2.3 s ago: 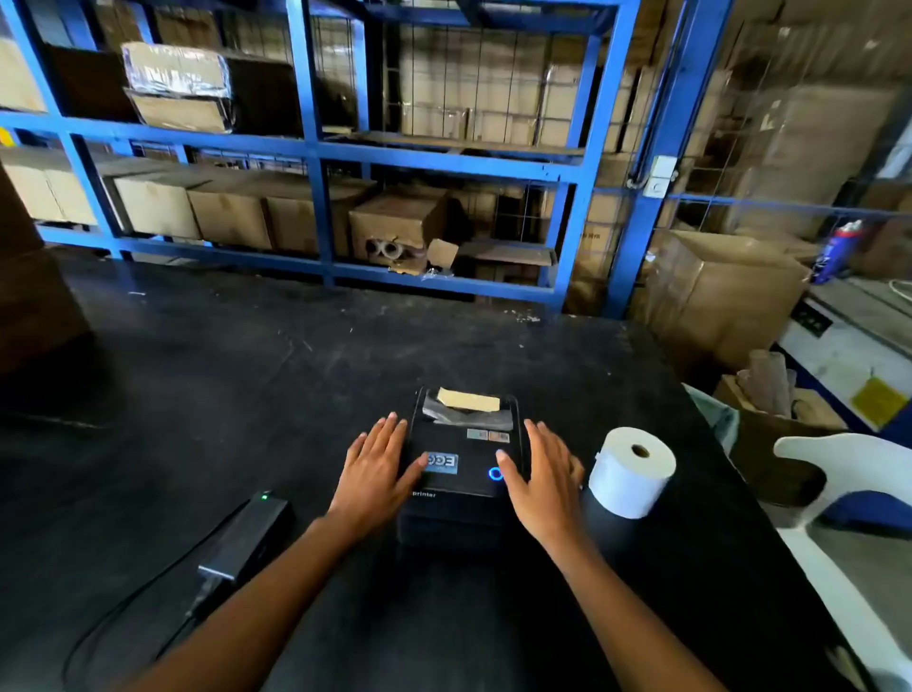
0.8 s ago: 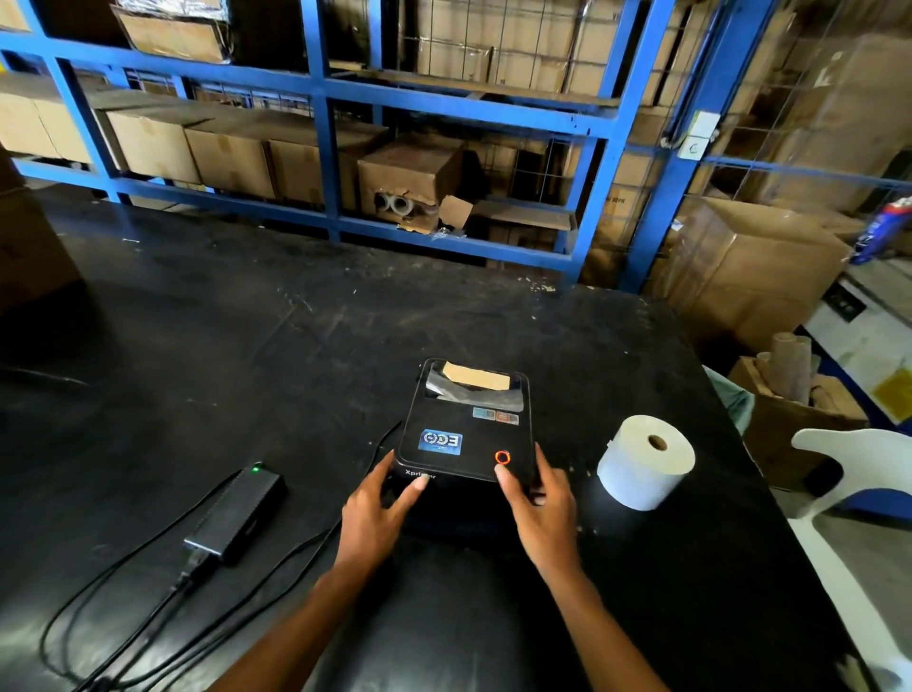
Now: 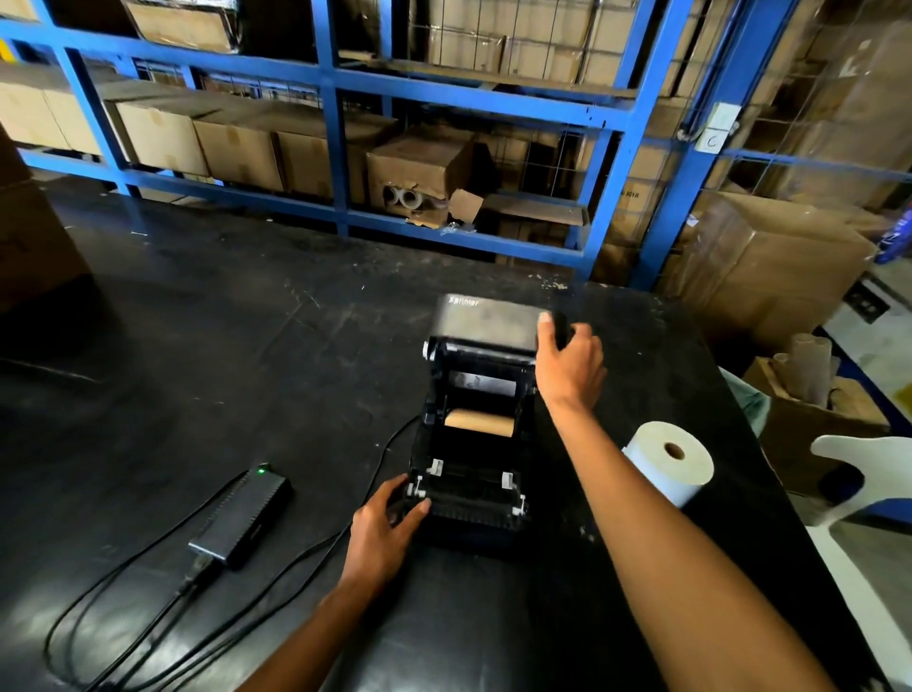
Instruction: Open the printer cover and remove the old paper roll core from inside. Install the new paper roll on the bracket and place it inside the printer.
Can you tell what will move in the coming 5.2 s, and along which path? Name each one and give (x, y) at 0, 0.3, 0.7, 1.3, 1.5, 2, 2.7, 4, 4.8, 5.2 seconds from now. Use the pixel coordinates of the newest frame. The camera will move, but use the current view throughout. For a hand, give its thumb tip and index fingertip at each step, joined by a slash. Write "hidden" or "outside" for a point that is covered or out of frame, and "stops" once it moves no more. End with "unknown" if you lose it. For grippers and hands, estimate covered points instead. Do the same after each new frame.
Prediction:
brown cardboard roll core: (479, 422) (479, 422) (479, 421) (480, 420) (480, 419) (509, 408) (714, 609) (640, 593) (664, 638) (664, 638)
black roll holder spindle: (520, 428) (520, 428) (519, 424) (521, 420) (521, 414) (547, 434) (779, 657) (692, 680) (680, 679) (680, 679)
black roll holder end plate: hidden (442, 415) (442, 415) (443, 415) (443, 413) (471, 379) (609, 553) hidden (620, 589) (620, 589)
left hand: (426, 509)/(409, 481) (427, 506)/(412, 478) (426, 505)/(413, 479) (415, 472)/(400, 454) (420, 444)/(407, 428) (474, 410)/(466, 391) (605, 572)/(586, 550) (619, 606)/(610, 580) (649, 474)/(658, 492) (622, 450)/(637, 479)
right hand: (549, 316)/(565, 332) (544, 312)/(560, 302) (491, 427)/(518, 416) (505, 435)/(516, 423) (507, 430)/(512, 423) (541, 425)/(538, 423) (756, 633)/(748, 622) (720, 646)/(721, 643) (691, 496)/(705, 478) (644, 473)/(667, 452)

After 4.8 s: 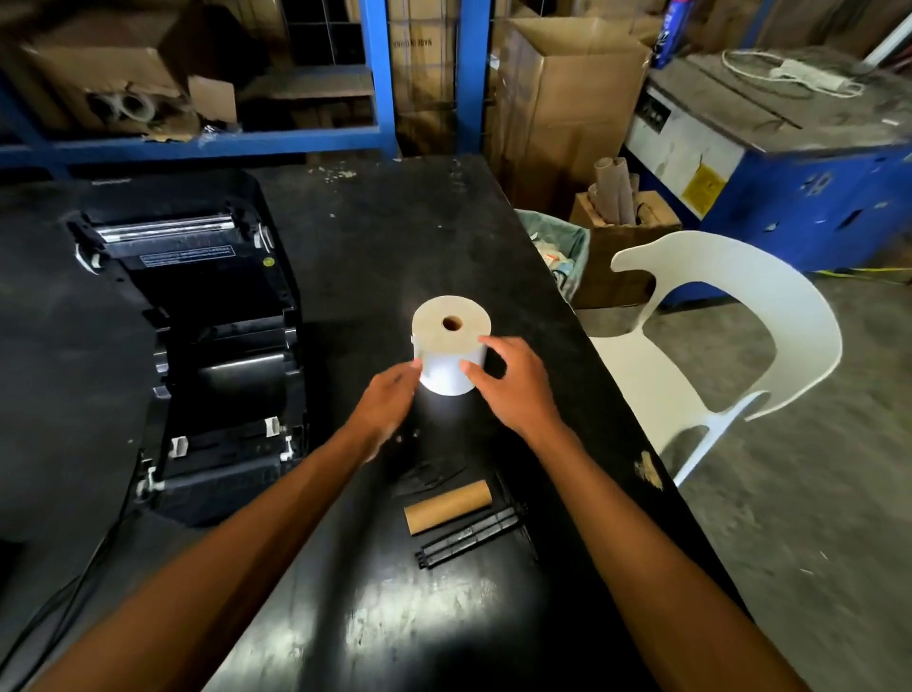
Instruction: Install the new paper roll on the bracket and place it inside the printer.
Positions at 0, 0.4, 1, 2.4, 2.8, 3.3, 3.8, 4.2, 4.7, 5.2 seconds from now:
black roll holder spindle: (472, 535) (472, 535) (472, 535) (472, 535) (472, 535) (472, 535) (473, 540) (486, 507) (466, 517) (454, 516)
white paper roll: (450, 344) (448, 345) (402, 391) (427, 498) (413, 508) (374, 507) (333, 500) (372, 491) (389, 482) (397, 475)
small white tape strip: hidden hidden (396, 364) (496, 548) (528, 588) stops
left hand: (421, 358)/(437, 372) (396, 341)/(427, 364) (352, 354)/(391, 381) (409, 475)/(391, 501) (389, 487)/(383, 506) (337, 493)/(350, 498) (275, 496)/(298, 499) (310, 487)/(339, 483) (337, 476)/(366, 470) (353, 473)/(373, 455)
right hand: (464, 363)/(479, 339) (431, 355)/(453, 325) (413, 397)/(420, 392) (518, 555)/(516, 561) (540, 585)/(542, 588) (519, 518)/(538, 500) (522, 502)/(533, 501) (546, 474)/(557, 474) (480, 489)/(493, 454) (422, 514)/(460, 430)

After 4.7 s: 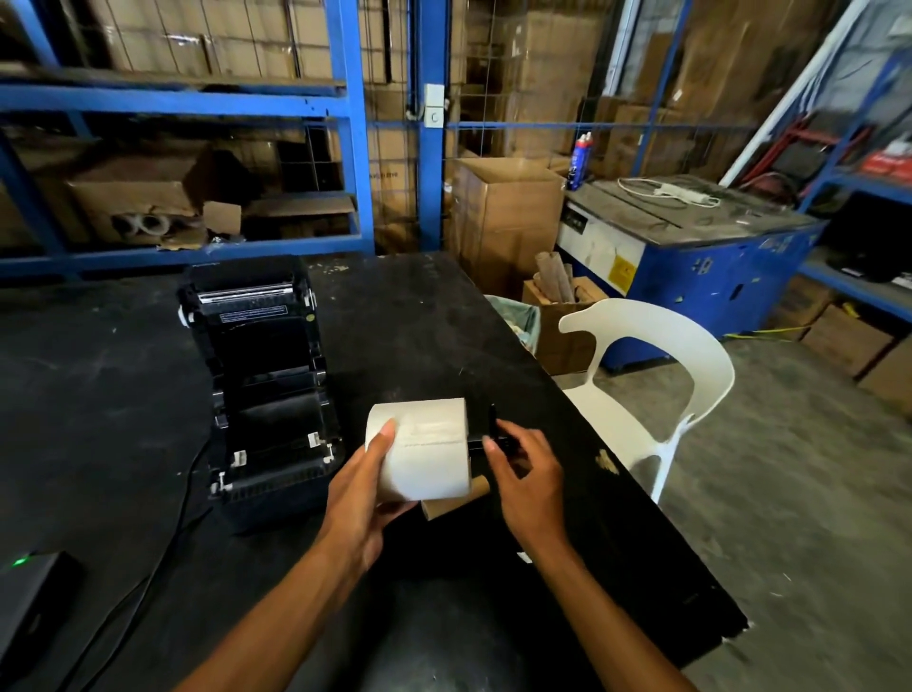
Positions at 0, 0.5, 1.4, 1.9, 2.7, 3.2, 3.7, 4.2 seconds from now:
black roll holder spindle: (482, 445) (478, 431) (461, 400) (453, 386) (462, 398) (418, 398) (377, 408) hidden
black roll holder end plate: hidden hidden hidden hidden (430, 459) (404, 414) (380, 404) (373, 404)
white paper roll: (420, 449) (427, 441) (443, 433) (490, 403) (498, 422) (462, 414) (434, 416) (421, 421)
left hand: (395, 427)/(408, 433) (407, 420)/(414, 419) (423, 413)/(418, 414) (447, 373)/(458, 386) (430, 472)/(423, 456) (403, 408)/(404, 394) (380, 426)/(376, 400) (369, 442)/(370, 412)
right hand: (487, 440)/(492, 418) (456, 437)/(469, 401) (463, 426)/(476, 403) (521, 389)/(515, 394) (526, 406)/(517, 412) (488, 392)/(480, 399) (460, 389)/(452, 395) (447, 395)/(443, 399)

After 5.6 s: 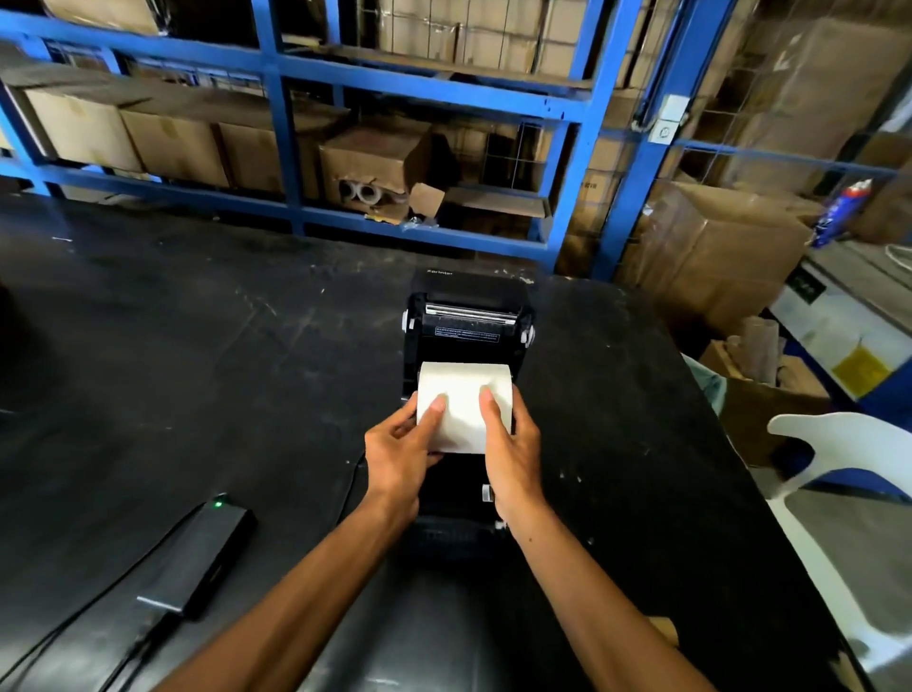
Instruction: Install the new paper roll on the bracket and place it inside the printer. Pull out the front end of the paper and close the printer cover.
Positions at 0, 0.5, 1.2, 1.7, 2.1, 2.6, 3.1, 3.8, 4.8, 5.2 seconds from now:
white paper roll: (465, 407) (456, 409) (457, 415) (459, 417) (460, 416) (457, 421) (461, 429) stops
left hand: (445, 403)/(442, 395) (438, 406)/(441, 404) (436, 415)/(432, 407) (440, 422)/(432, 413) (440, 420)/(431, 412) (437, 428)/(430, 420) (435, 432)/(432, 422) (440, 426)/(413, 447) (432, 452)/(406, 478) (425, 459)/(414, 478)
right hand: (482, 391)/(488, 379) (469, 400)/(482, 389) (473, 412)/(492, 400) (475, 417)/(495, 403) (476, 415)/(496, 401) (474, 418)/(492, 402) (475, 423)/(490, 411) (481, 437)/(494, 441) (482, 469)/(500, 449) (487, 475)/(504, 446)

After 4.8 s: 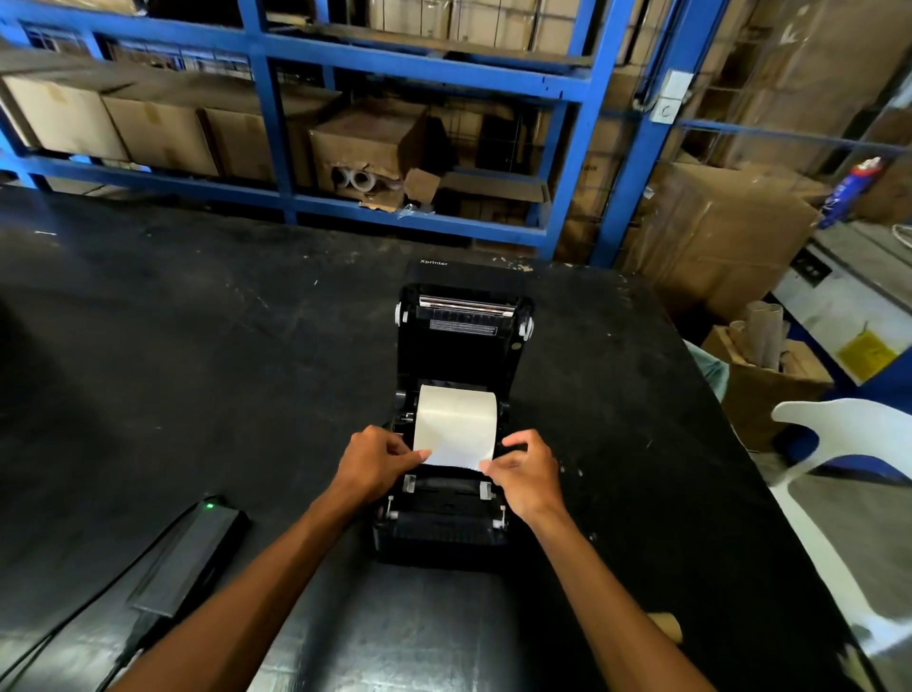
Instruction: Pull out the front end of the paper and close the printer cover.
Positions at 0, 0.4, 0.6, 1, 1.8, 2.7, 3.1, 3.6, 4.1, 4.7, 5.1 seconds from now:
left hand: (428, 449)/(402, 476) (421, 456)/(410, 476) (416, 460)/(408, 475) (410, 467)/(405, 475) (403, 469)/(408, 482) (406, 464)/(403, 477) stops
right hand: (481, 466)/(499, 445) (485, 472)/(502, 441) (487, 477)/(500, 446) (491, 478)/(497, 449) (488, 484)/(492, 449) (494, 483)/(497, 438) (495, 477)/(501, 435) (499, 470)/(502, 431) (498, 471)/(499, 434) (491, 479)/(498, 437) (491, 482)/(499, 436)

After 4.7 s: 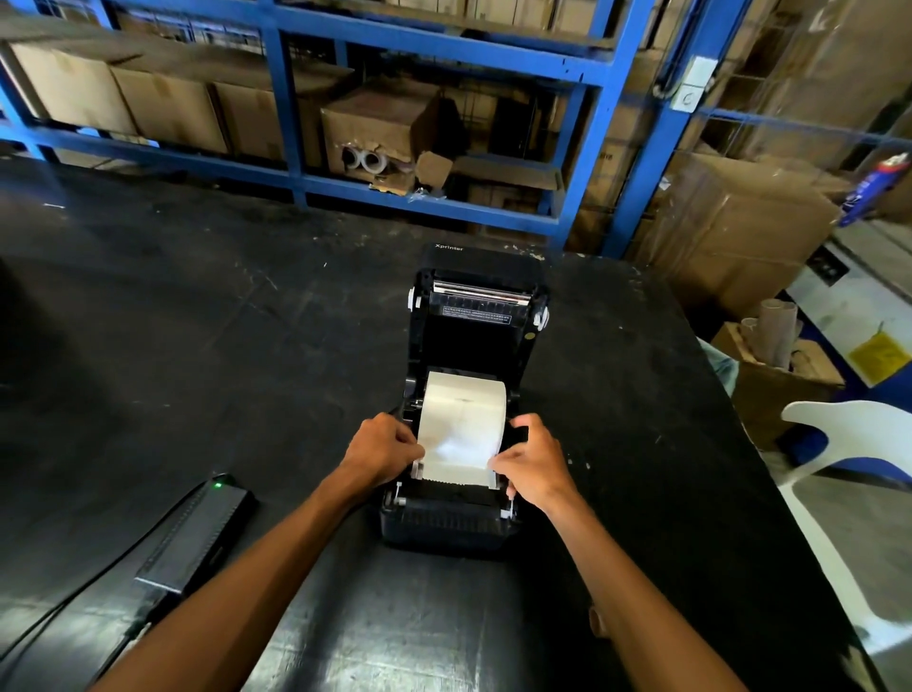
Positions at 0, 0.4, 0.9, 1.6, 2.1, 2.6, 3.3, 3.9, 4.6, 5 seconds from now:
left hand: (415, 453)/(419, 461) (415, 447)/(416, 455) (413, 451)/(409, 459) (418, 455)/(405, 472) (411, 452)/(403, 463) (417, 452)/(403, 460) (413, 451)/(405, 457) (415, 449)/(400, 451) (413, 448)/(408, 457) (414, 448)/(409, 453)
right hand: (499, 469)/(507, 427) (499, 472)/(509, 426) (505, 466)/(513, 418) (500, 465)/(517, 413) (503, 467)/(514, 408) (500, 468)/(513, 410) (500, 466)/(513, 409) (499, 468)/(511, 415) (497, 468)/(510, 413) (499, 467)/(516, 409)

